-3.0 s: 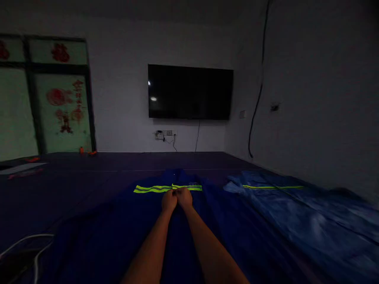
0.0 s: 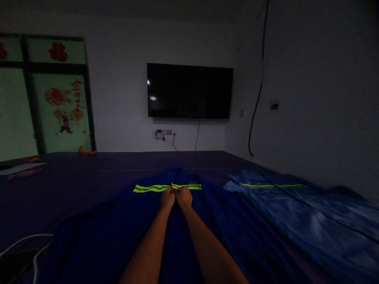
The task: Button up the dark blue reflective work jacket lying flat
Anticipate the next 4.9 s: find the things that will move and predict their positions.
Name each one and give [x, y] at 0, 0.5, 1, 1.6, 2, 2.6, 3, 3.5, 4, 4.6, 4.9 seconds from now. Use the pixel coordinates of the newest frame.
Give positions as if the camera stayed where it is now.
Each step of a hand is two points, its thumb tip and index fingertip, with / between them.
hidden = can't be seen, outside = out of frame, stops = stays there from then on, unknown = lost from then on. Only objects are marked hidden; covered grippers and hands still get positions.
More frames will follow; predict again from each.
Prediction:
left hand: [174, 194]/[176, 190] [173, 194]/[176, 189] [173, 194]/[177, 190] [173, 195]/[177, 193] [173, 195]/[177, 192] [173, 193]/[177, 189] [174, 192]/[177, 187] [172, 193]/[173, 188] [172, 208]/[172, 207] [173, 209]/[173, 213] [172, 207]/[175, 210]
right hand: [177, 192]/[175, 195] [176, 193]/[176, 195] [175, 192]/[175, 195] [177, 193]/[176, 196] [176, 193]/[175, 195] [176, 193]/[175, 196] [177, 192]/[176, 195] [178, 202]/[171, 197] [176, 213]/[175, 208] [178, 210]/[174, 211] [177, 212]/[174, 213]

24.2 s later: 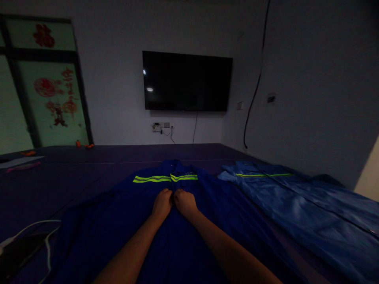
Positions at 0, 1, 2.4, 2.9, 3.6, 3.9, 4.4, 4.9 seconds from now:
dark blue reflective work jacket: [171, 211] [172, 210] [171, 214] [171, 218] stops
left hand: [168, 198]/[172, 201] [170, 197]/[174, 200] [173, 219]/[168, 211] [178, 219]/[172, 233] [177, 220]/[172, 229] [180, 223]/[171, 234] [178, 218]/[169, 235] [179, 218]/[169, 235]
right hand: [176, 197]/[175, 200] [177, 198]/[174, 200] [182, 223]/[179, 223] [179, 230]/[176, 232] [178, 233]/[176, 231] [178, 234]/[177, 233] stops

